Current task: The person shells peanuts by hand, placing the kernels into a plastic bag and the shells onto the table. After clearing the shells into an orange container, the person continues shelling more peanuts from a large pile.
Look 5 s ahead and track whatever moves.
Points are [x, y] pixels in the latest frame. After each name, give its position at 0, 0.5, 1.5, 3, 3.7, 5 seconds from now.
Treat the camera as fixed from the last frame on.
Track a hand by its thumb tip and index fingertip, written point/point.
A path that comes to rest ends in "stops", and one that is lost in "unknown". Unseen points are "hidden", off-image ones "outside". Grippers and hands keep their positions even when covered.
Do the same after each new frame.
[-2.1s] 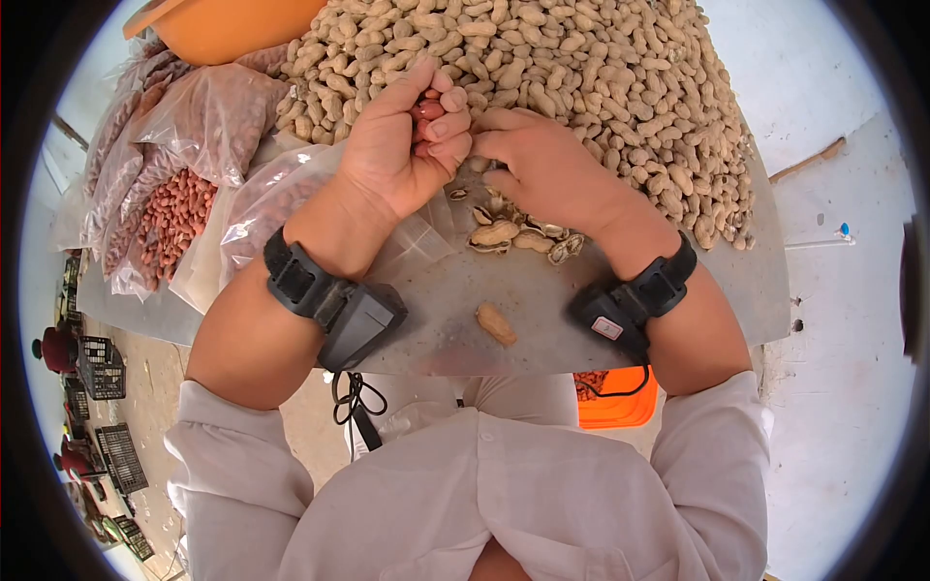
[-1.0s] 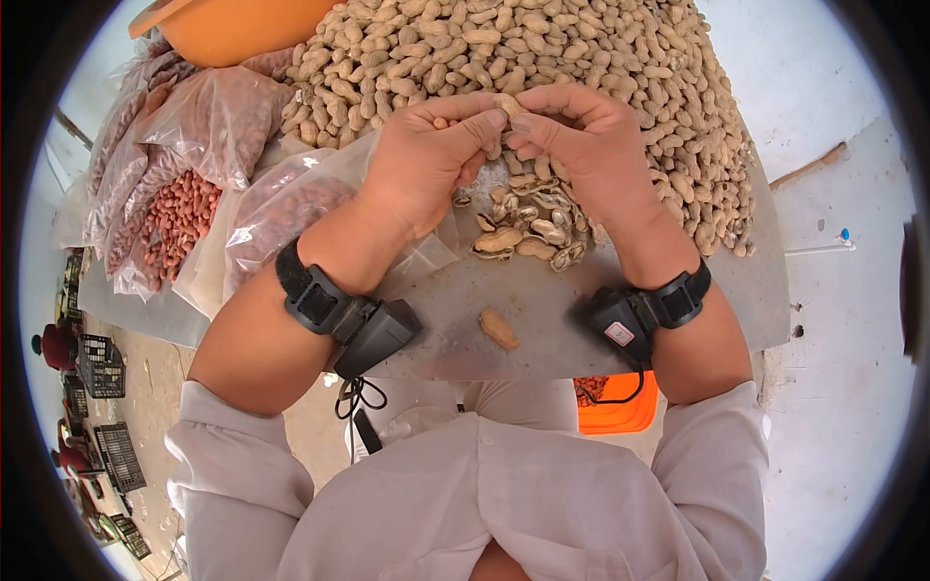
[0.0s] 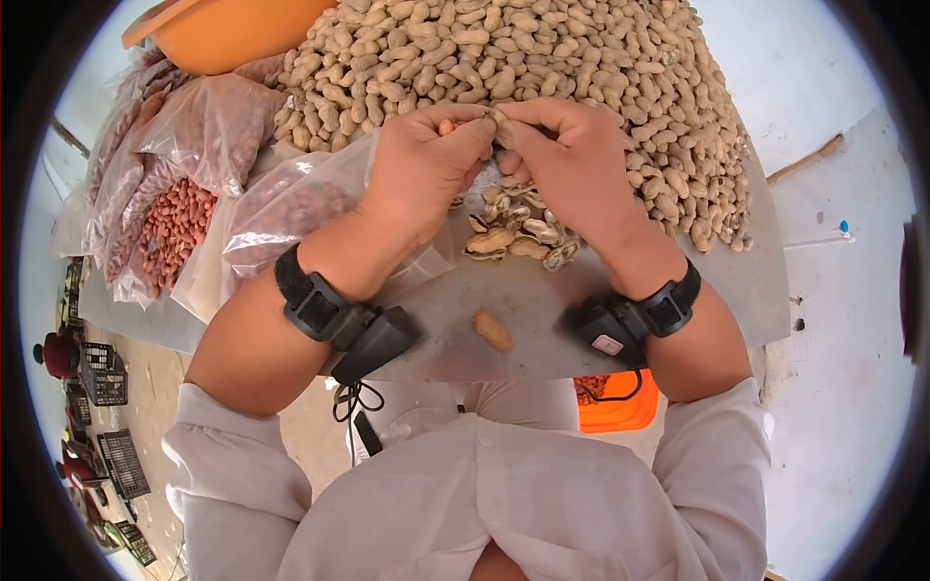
peanut pod: [494, 116] [504, 113] [502, 98] hidden hidden hidden
handful of red peanut kernels: [448, 126] [437, 123] [457, 147] hidden [422, 263] hidden
clear plastic bag of kernels: [291, 216] [291, 216] [291, 216] [291, 216] [367, 273] [336, 260]
left hand: [489, 123]/[501, 126] [484, 115]/[506, 122] [462, 106]/[482, 118] [467, 214]/[442, 227] [407, 237]/[395, 225] [381, 212]/[379, 190]
right hand: [511, 128]/[501, 126] [530, 109]/[509, 106] [516, 108]/[517, 91] [529, 209]/[508, 191] [525, 213]/[503, 190] [538, 159]/[522, 150]

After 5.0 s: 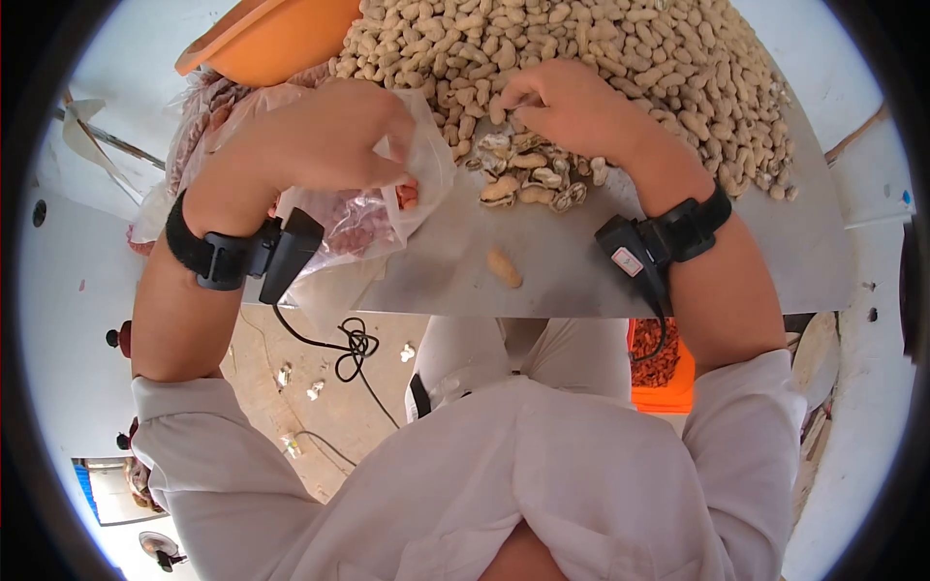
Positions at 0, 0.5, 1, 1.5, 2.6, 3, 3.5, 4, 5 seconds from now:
clear plastic bag of kernels: [360, 211] [322, 184] stops
peanut pod: hidden hidden [519, 92] [520, 63] [497, 74] [491, 70] [485, 72] [461, 72] hidden
left hand: [381, 165]/[382, 151] [498, 69]/[508, 86] [473, 110]/[481, 118] [472, 70]/[489, 70] [493, 88]/[501, 86] [487, 84]/[490, 86] [475, 71]/[484, 73] [459, 76]/[473, 82] [523, 141]/[527, 159]
right hand: [526, 113]/[515, 109] [547, 88]/[533, 78] [531, 88]/[525, 84] [530, 59]/[527, 50] [497, 74]/[492, 77] [491, 70]/[485, 74] [498, 61]/[486, 64] [484, 85]/[472, 69] [548, 118]/[536, 109]

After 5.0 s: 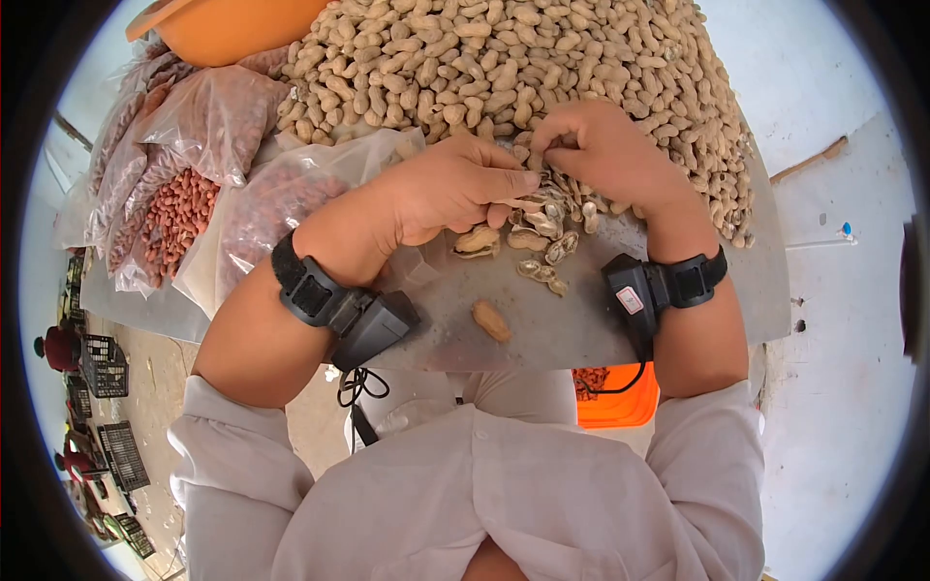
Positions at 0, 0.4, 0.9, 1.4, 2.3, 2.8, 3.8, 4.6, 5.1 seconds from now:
peanut pod: hidden hidden hidden hidden hidden [517, 152] [513, 110] [510, 89] [492, 101]
left hand: [536, 186]/[531, 204] [508, 199]/[532, 207] [535, 203]/[534, 207] [447, 197]/[458, 182] [448, 204]/[457, 196] [421, 177]/[413, 174] [522, 119]/[533, 111] [493, 88]/[521, 97] [475, 100]/[479, 117]
right hand: [551, 158]/[538, 144] [556, 167]/[531, 156] [554, 177]/[544, 163] [550, 190]/[520, 173] [541, 172]/[502, 161] [533, 163]/[505, 141] [515, 118]/[509, 114] [524, 107]/[512, 87] [518, 120]/[511, 93]

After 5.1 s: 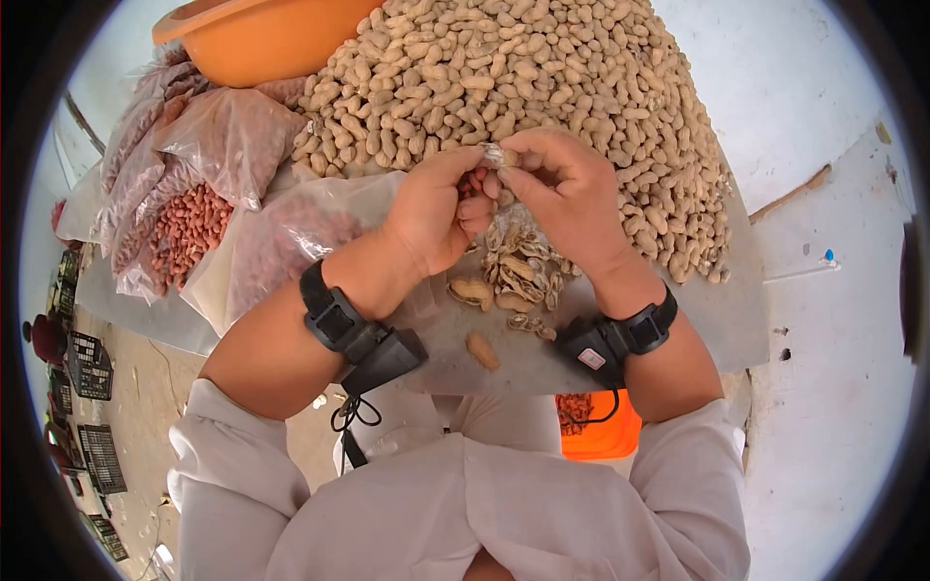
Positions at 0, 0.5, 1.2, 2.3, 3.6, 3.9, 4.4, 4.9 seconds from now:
handful of red peanut kernels: [472, 182] [436, 168] [401, 152] hidden hidden hidden [471, 182] [464, 186]
peanut pod: hidden hidden hidden [518, 170] [505, 165] [505, 154] [503, 158] [519, 160]
left hand: [478, 153]/[482, 168] [449, 128]/[469, 128] [403, 108]/[422, 108] [505, 169]/[510, 159] [505, 164]/[508, 169] [497, 152]/[503, 158] [476, 147]/[489, 167] [479, 151]/[493, 164]
right hand: [515, 174]/[511, 149] [524, 221]/[518, 205] [476, 208]/[465, 203] [529, 168]/[519, 161] [505, 180]/[494, 159] [508, 170]/[500, 143] [510, 177]/[506, 146] [531, 161]/[520, 141]

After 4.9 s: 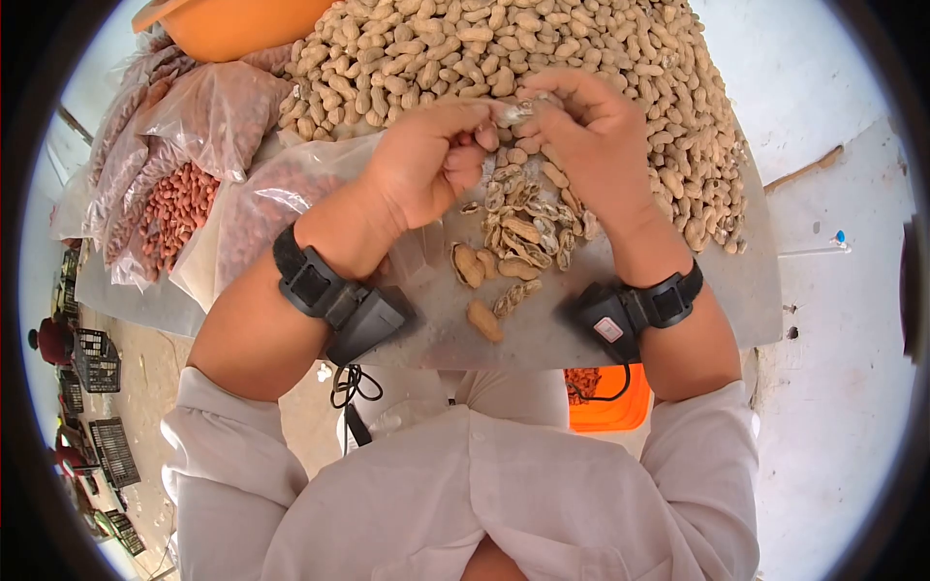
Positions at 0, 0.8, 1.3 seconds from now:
handful of red peanut kernels: [462, 141] [398, 103] hidden
left hand: [478, 102]/[493, 115] [403, 64]/[412, 74] [488, 99]/[499, 95]
right hand: [536, 111]/[524, 90] [465, 204]/[438, 193] [525, 109]/[524, 101]

